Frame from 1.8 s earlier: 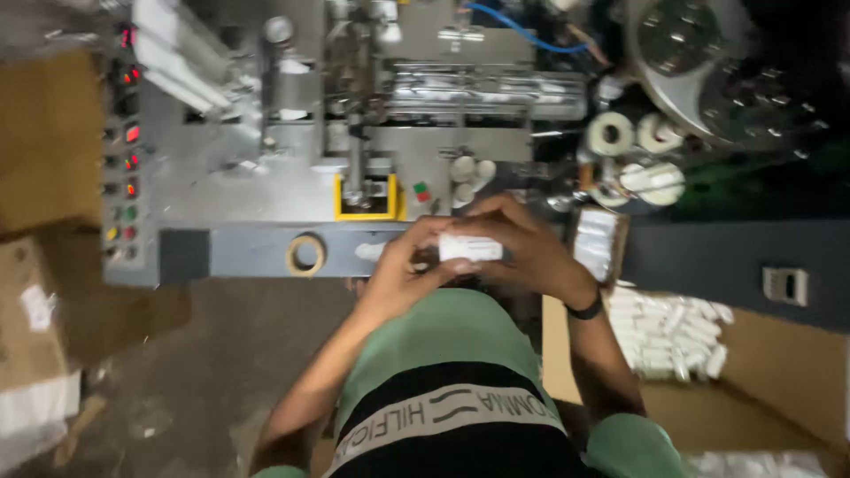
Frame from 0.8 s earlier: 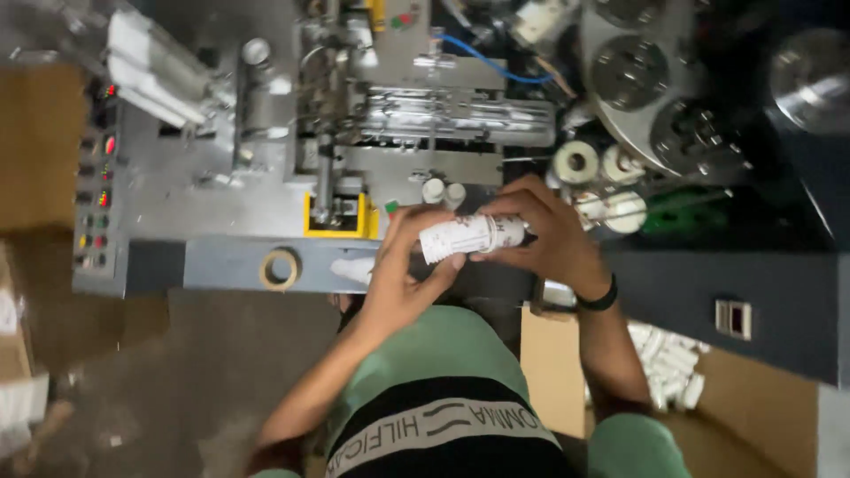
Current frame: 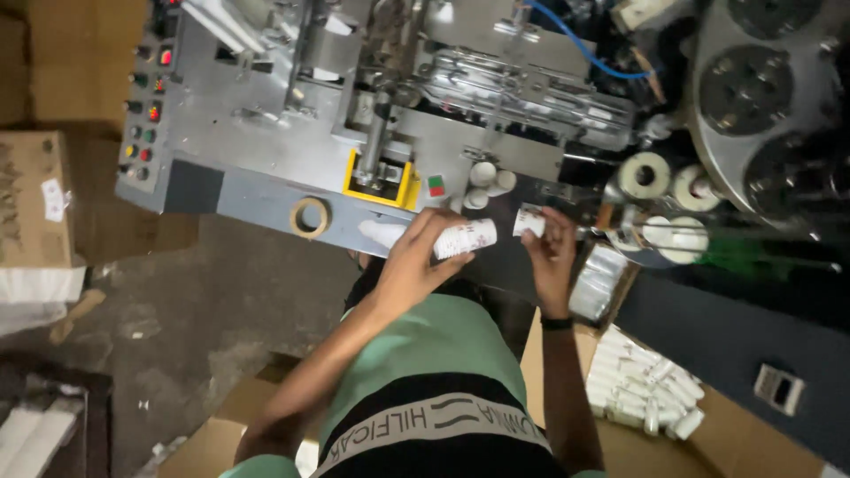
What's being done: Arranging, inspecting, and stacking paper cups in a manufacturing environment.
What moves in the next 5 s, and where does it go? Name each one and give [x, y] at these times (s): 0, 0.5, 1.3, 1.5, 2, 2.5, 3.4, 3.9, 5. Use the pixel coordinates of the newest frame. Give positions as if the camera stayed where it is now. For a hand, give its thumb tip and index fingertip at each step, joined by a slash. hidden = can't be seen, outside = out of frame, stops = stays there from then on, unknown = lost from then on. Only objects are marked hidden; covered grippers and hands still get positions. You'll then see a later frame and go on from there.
stack of paper cups: [465, 239] [333, 276] outside outside outside outside outside outside outside
white printed paper cup: [529, 222] [502, 224] hidden hidden hidden hidden hidden hidden hidden
left hand: [469, 259]/[463, 222] [345, 292]/[331, 262] outside outside outside outside outside outside outside
right hand: [526, 233]/[543, 210] [496, 223]/[513, 214] outside outside outside outside outside outside outside

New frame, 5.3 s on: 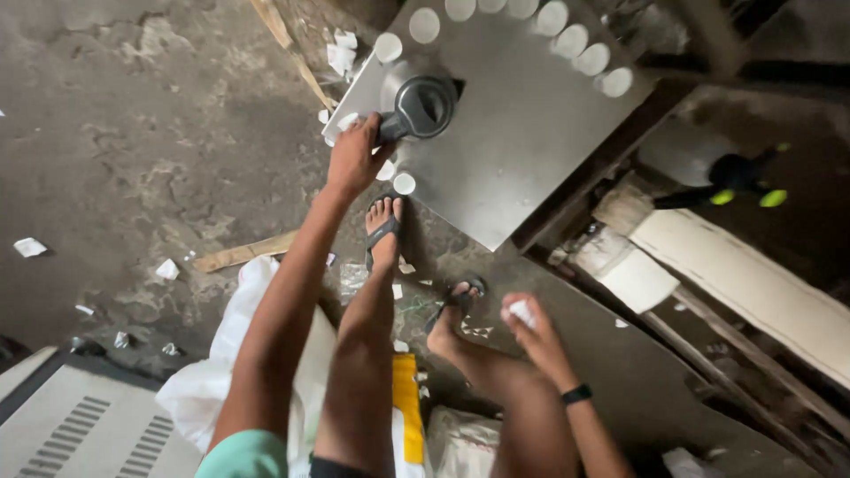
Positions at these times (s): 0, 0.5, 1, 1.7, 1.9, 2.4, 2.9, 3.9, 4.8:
stack of paper cups: [522, 313] [541, 177] [454, 215] [494, 171] [459, 152] [422, 121] stops
steel electric kettle: [418, 104] [450, 135] [417, 203] [322, 238] [314, 235] [323, 233] [335, 240] [311, 257] [302, 251]
white printed paper cup: hidden hidden hidden hidden hidden hidden [458, 175] [346, 220] [352, 201]
left hand: [394, 143]/[377, 130] [416, 179]/[407, 148] [399, 250]/[380, 217] [326, 277]/[307, 271] [323, 269]/[303, 267] [330, 267]/[312, 266] [339, 275]/[322, 270] [318, 288]/[304, 288] [316, 278]/[301, 282]
right hand: [508, 314]/[508, 305] [520, 186]/[525, 161] [446, 244]/[460, 189] [479, 190]/[484, 152] [464, 174]/[446, 158] [415, 149]/[410, 123] [456, 183]/[458, 153] [349, 231]/[342, 209] [355, 210]/[352, 195]

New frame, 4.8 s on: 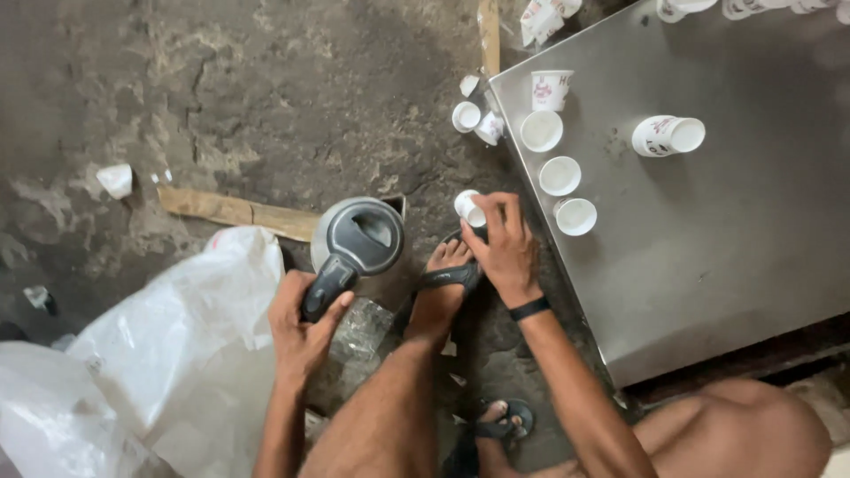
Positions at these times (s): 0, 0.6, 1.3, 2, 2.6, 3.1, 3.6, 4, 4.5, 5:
steel electric kettle: [359, 238] [368, 237] [399, 244] [368, 237] [376, 254] [360, 254] [362, 251] [379, 264] [356, 223] [359, 231]
white printed paper cup: [470, 207] [472, 249] [745, 191] [501, 277] [452, 232] [436, 232] [433, 229] [452, 236] [757, 190] [778, 140]
white printed paper cup: hidden hidden [615, 134] [580, 149] stops
left hand: [349, 295]/[320, 290] [350, 290]/[324, 269] [630, 173]/[621, 157] [290, 261]/[310, 271] [300, 295]/[324, 292] [364, 294]/[339, 304] [380, 292]/[344, 301] [286, 292]/[312, 300] [247, 275]/[302, 281] [259, 269]/[312, 282]
right hand: [464, 223]/[477, 197] [483, 257]/[482, 241] [721, 207]/[776, 180] [506, 299]/[528, 261] [450, 243]/[461, 213] [440, 242]/[438, 212] [438, 239]/[432, 208] [456, 245]/[459, 211] [729, 200]/[809, 169] [706, 158]/[786, 122]

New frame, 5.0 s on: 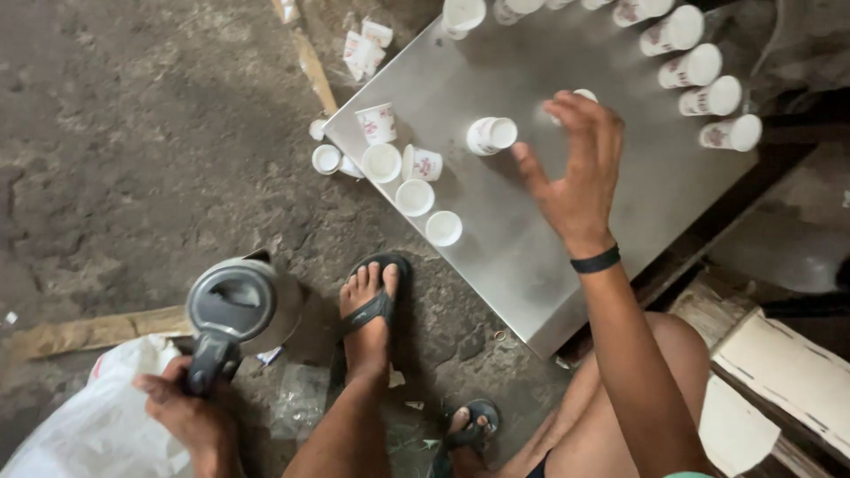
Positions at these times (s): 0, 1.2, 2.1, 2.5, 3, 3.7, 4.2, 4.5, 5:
steel electric kettle: [242, 304] [212, 351] [228, 347] [270, 341] [263, 315] [252, 329] [240, 344] [219, 348] [220, 338]
white printed paper cup: [422, 163] [343, 289] [322, 287] [362, 289] [597, 153] [601, 143] stops
white printed paper cup: hidden hidden hidden hidden hidden [514, 133] [345, 303] [322, 284] [314, 283]
left hand: [133, 387]/[209, 373] [159, 423]/[196, 418] [261, 383]/[236, 407] [137, 426]/[209, 416] [144, 395]/[218, 389] [146, 406]/[212, 393] [152, 433]/[204, 422] [244, 397]/[221, 412] [267, 384]/[227, 410]
right hand: [513, 144]/[556, 100] [344, 304]/[331, 272] [324, 294]/[308, 270] [367, 298]/[355, 265] [578, 168]/[618, 136] [493, 152]/[520, 110] [353, 325]/[353, 297] [328, 296]/[317, 261] [322, 294]/[311, 254]

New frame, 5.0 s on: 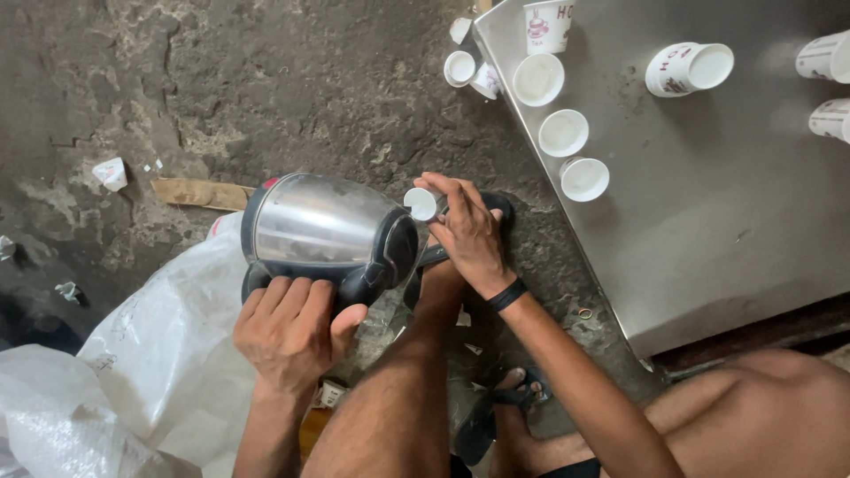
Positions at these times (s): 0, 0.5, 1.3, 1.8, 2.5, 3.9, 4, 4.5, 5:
steel electric kettle: [331, 236] [366, 252] [366, 241] [359, 242] [335, 247] [362, 234] [360, 234] [357, 240] [363, 245]
white printed paper cup: [422, 204] [520, 240] hidden hidden [771, 143] stops
white printed paper cup: hidden hidden hidden [779, 137] [429, 214] [776, 102] [763, 92] [755, 91] [755, 91]
white printed paper cup: hidden hidden hidden hidden hidden hidden hidden [710, 62] [516, 243]
left hand: [365, 296]/[322, 306] [226, 294]/[296, 301] [277, 277]/[314, 283] [269, 285]/[310, 289] [357, 299]/[324, 309] [258, 271]/[312, 282] [257, 271]/[312, 285] [270, 272]/[309, 289] [273, 287]/[315, 295]
right hand: [426, 219]/[429, 173] [505, 253]/[544, 212] [672, 112]/[768, 56] [774, 154]/outside [436, 229]/[434, 190] [732, 124]/[807, 67] [728, 118]/[789, 68] [677, 101]/[726, 47] [518, 268]/[521, 239]

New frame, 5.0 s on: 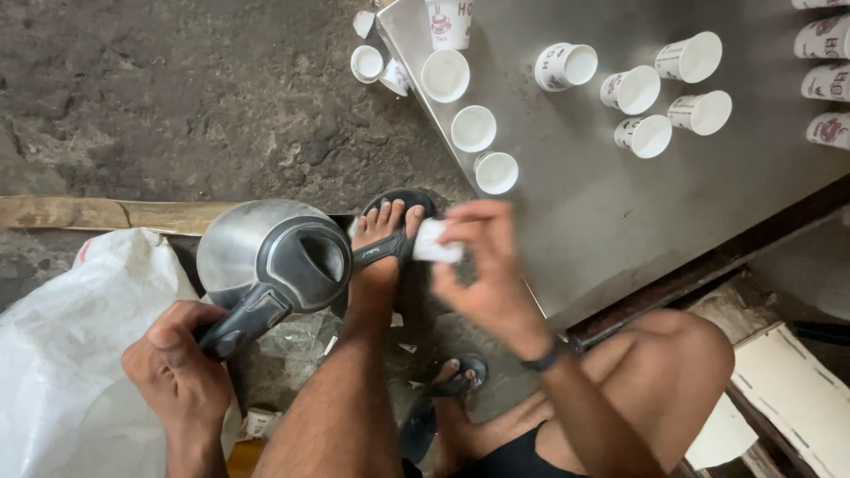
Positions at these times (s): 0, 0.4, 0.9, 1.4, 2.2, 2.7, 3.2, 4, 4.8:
steel electric kettle: [275, 259] [265, 259] [248, 257] [246, 244] [285, 230] [284, 240] [279, 232] [271, 256] [272, 230]
white printed paper cup: [438, 242] [388, 233] [352, 224] [343, 217] [644, 203] [676, 165] stops
white printed paper cup: hidden hidden hidden hidden hidden hidden [597, 62] [391, 238] [369, 208]
left hand: [164, 322]/[222, 321] [166, 323]/[217, 322] [268, 310]/[236, 332] [297, 305]/[246, 325] [138, 295]/[218, 303] [173, 276]/[229, 288] [167, 278]/[221, 288] [173, 324]/[211, 322] [339, 307]/[272, 315]
right hand: [442, 266]/[443, 237] [396, 251]/[400, 224] [368, 235]/[347, 203] [360, 226]/[340, 194] [600, 205]/[658, 186] [644, 186]/[703, 147] [562, 85]/[609, 32] [397, 265]/[402, 228] [370, 221]/[374, 178]

